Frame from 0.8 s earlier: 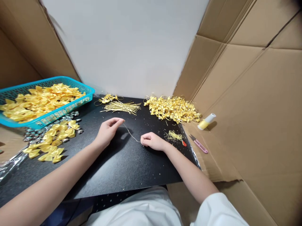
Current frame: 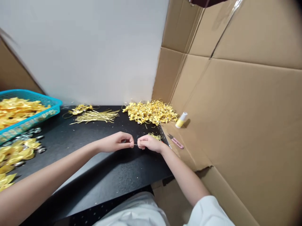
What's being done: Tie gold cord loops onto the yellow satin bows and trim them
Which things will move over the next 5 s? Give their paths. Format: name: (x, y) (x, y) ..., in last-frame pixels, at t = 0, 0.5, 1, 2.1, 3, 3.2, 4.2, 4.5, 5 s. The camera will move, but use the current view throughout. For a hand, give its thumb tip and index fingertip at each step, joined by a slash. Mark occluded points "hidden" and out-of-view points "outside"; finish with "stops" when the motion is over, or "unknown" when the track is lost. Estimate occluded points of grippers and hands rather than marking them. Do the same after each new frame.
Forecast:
thin gold cord piece: (136, 145) (153, 131) hidden hidden hidden hidden hidden hidden hidden
left hand: (135, 146)/(132, 149) (154, 129)/(150, 131) (152, 139)/(153, 129) (162, 140)/(163, 128) (169, 135)/(169, 136) (151, 125)/(151, 126) (143, 131)/(140, 119) (112, 134)/(113, 123) (108, 136)/(110, 130)
right hand: (140, 146)/(143, 149) (171, 156)/(174, 160) (175, 156)/(176, 162) (161, 158)/(162, 163) (168, 157)/(170, 163) (168, 157)/(170, 163) (167, 154)/(168, 160) (153, 142)/(154, 147) (144, 134)/(146, 135)

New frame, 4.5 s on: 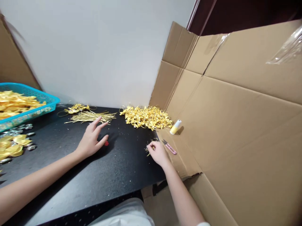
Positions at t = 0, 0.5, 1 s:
left hand: (108, 135)/(110, 125) (103, 137)/(106, 131) (104, 136)/(107, 132)
right hand: (147, 146)/(148, 151) (139, 137)/(141, 139) (177, 121)/(179, 119)

